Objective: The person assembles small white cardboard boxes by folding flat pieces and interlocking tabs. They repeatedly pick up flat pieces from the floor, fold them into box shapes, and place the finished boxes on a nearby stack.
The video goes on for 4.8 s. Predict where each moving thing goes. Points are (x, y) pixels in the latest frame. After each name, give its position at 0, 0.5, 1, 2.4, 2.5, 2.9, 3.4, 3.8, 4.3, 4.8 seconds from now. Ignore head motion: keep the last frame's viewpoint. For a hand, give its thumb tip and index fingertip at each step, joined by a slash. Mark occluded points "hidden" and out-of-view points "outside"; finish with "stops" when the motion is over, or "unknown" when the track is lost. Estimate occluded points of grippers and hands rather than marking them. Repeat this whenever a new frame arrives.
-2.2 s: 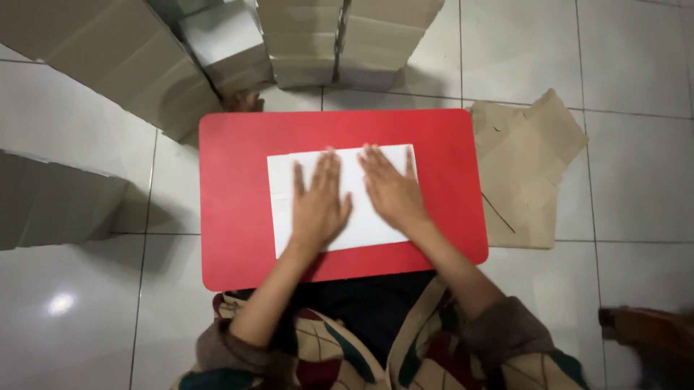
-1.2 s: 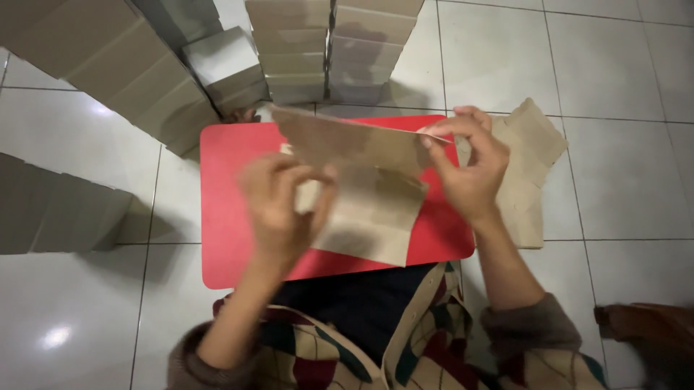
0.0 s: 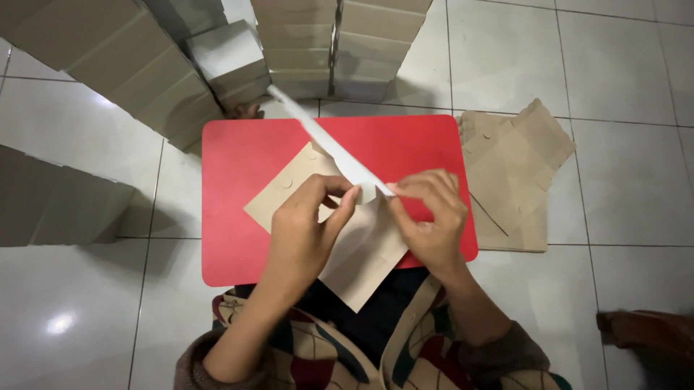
white cardboard box: (334, 200) (329, 200) (319, 195) (329, 190) (330, 191) (327, 184) (317, 170) (297, 170) (296, 174) (282, 169)
left hand: (361, 193)/(352, 190) (342, 190)/(343, 184) (362, 198)/(364, 191) (344, 291)/(341, 270) (339, 290)/(340, 271) (308, 270)/(304, 267) (334, 221)/(345, 201) (338, 213)/(340, 196) (333, 189)/(326, 190) (327, 186)/(316, 182)
right hand: (389, 191)/(392, 194) (384, 190)/(387, 194) (369, 199)/(376, 202) (395, 182)/(421, 153) (396, 182)/(417, 159) (396, 179)/(415, 161) (363, 196)/(391, 171) (350, 215)/(373, 183) (379, 193)/(379, 186) (344, 186)/(352, 189)

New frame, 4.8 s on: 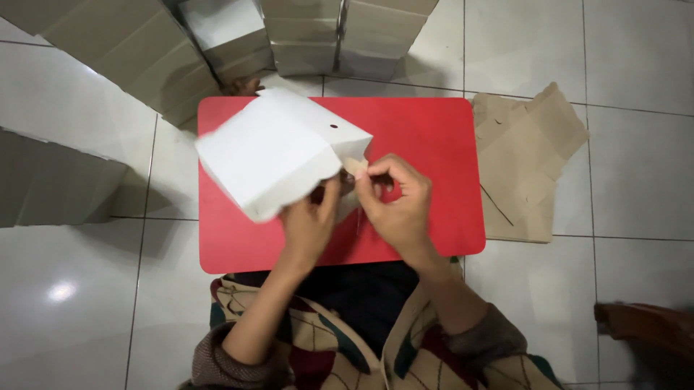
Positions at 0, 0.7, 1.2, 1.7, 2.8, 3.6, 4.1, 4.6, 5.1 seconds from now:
white cardboard box: (291, 154) (297, 163) (305, 168) (316, 168) (295, 178) (305, 167) (313, 193) (319, 189) (312, 170)
left hand: (339, 174)/(326, 169) (342, 169)/(326, 163) (326, 186)/(337, 171) (358, 208)/(346, 181) (345, 185)/(350, 197) (336, 186)/(316, 158) (390, 226)/(354, 181) (360, 219)/(334, 183) (346, 186)/(339, 188)
right hand: (357, 175)/(366, 178) (349, 176)/(354, 177) (346, 176)/(349, 162) (344, 183)/(366, 138) (363, 187)/(363, 185) (338, 235)/(376, 174) (356, 235)/(390, 166) (387, 199)/(382, 182) (384, 196)/(390, 193)

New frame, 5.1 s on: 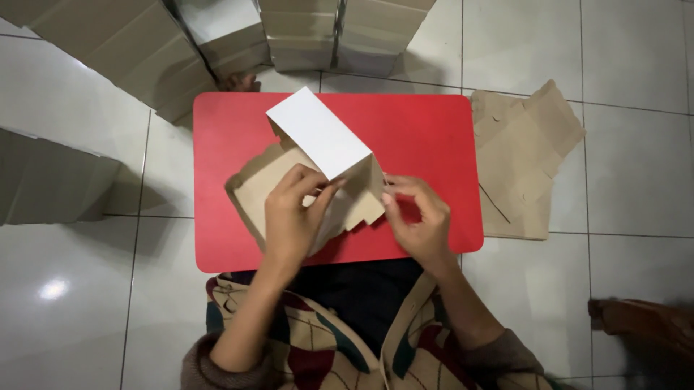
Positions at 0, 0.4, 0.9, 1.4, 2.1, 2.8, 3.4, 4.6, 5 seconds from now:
white cardboard box: (309, 168) (318, 164) (317, 167) (313, 170) (314, 184) (296, 181) (298, 176) (325, 156) (324, 150)
left hand: (343, 185)/(337, 187) (356, 196)/(357, 180) (359, 209)/(362, 181) (353, 222)/(360, 175) (361, 218)/(361, 205) (344, 202)/(337, 196) (345, 204)/(342, 199) (319, 241)/(316, 233) (320, 222)/(314, 222)
right hand: (382, 194)/(388, 191) (366, 195)/(374, 200) (364, 192)/(372, 197) (354, 201)/(375, 185) (376, 192)/(385, 158) (358, 203)/(358, 195) (352, 199)/(350, 194) (345, 231)/(344, 225) (336, 228)/(342, 231)

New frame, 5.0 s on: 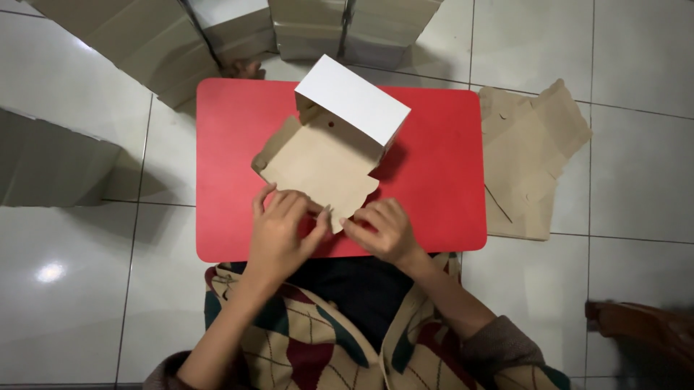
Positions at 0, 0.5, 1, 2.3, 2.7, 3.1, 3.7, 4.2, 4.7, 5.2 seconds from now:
white cardboard box: (331, 141) (339, 143) (336, 143) (359, 168) (359, 183) (358, 175) (356, 174) (352, 174) (348, 174) (355, 172)
left hand: (325, 215)/(319, 215) (313, 223)/(339, 210) (336, 217)/(346, 213) (296, 185)/(311, 156) (314, 233)/(320, 195) (342, 232)/(352, 175) (344, 226)/(357, 178) (322, 232)/(349, 183) (343, 193)/(351, 184) (330, 215)/(312, 179)
right hand: (340, 221)/(347, 225) (353, 222)/(357, 219) (352, 210)/(357, 200) (411, 151)/(417, 113) (411, 192)/(412, 159) (396, 199)/(397, 184) (397, 197)/(393, 191) (397, 196)/(393, 189) (393, 174)/(390, 145) (405, 183)/(404, 173)

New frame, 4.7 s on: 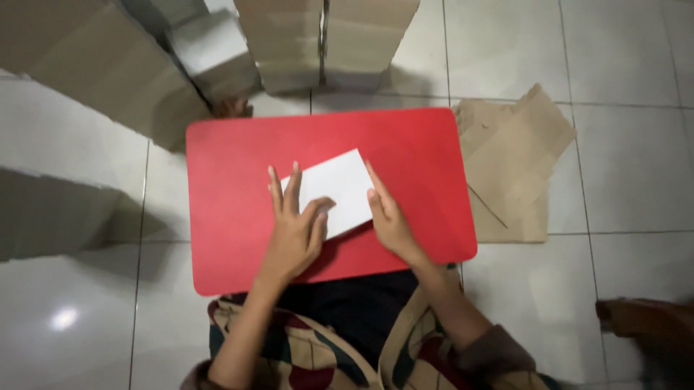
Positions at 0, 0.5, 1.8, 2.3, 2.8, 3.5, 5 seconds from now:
white cardboard box: (331, 195) (339, 192) outside outside hidden hidden hidden
flat die-cut cardboard box blank: (513, 155) (513, 155) (513, 155) (513, 155) (504, 154) (547, 105) (327, 189)
left hand: (325, 214)/(332, 205) (318, 236)/(296, 203) outside (492, 149)/(507, 110) (453, 193)/(477, 169) (530, 101)/(529, 107) (290, 286)/(276, 229)
right hand: (372, 191)/(367, 164) (386, 198)/(386, 189) outside (523, 159)/(554, 138) (492, 201)/(497, 184) (597, 160)/(596, 152) (396, 271)/(393, 231)

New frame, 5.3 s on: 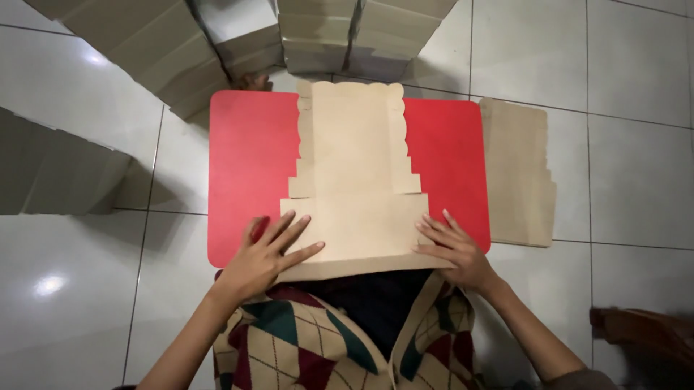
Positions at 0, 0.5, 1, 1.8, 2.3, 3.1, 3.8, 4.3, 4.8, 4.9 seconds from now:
flat die-cut cardboard box blank: (354, 182) (361, 204) (359, 203) (359, 206) (360, 209) (377, 176) (367, 194) (349, 193) (338, 190) (336, 191)
left hand: (292, 259)/(321, 246) (312, 207)/(280, 176) (353, 208)/(355, 178) (342, 195)/(310, 163) (362, 205)/(356, 165) (332, 143)/(337, 140) (424, 231)/(409, 203) (410, 211)/(412, 203) (396, 209)/(398, 205) (399, 211)/(402, 206)
right hand: (429, 265)/(413, 250) (431, 192)/(439, 177) (381, 198)/(380, 171) (381, 175)/(384, 140) (367, 189)/(361, 166) (430, 142)/(434, 137) (423, 195)/(429, 197) (421, 199)/(429, 202) (405, 217)/(411, 220) (403, 216)/(407, 219)

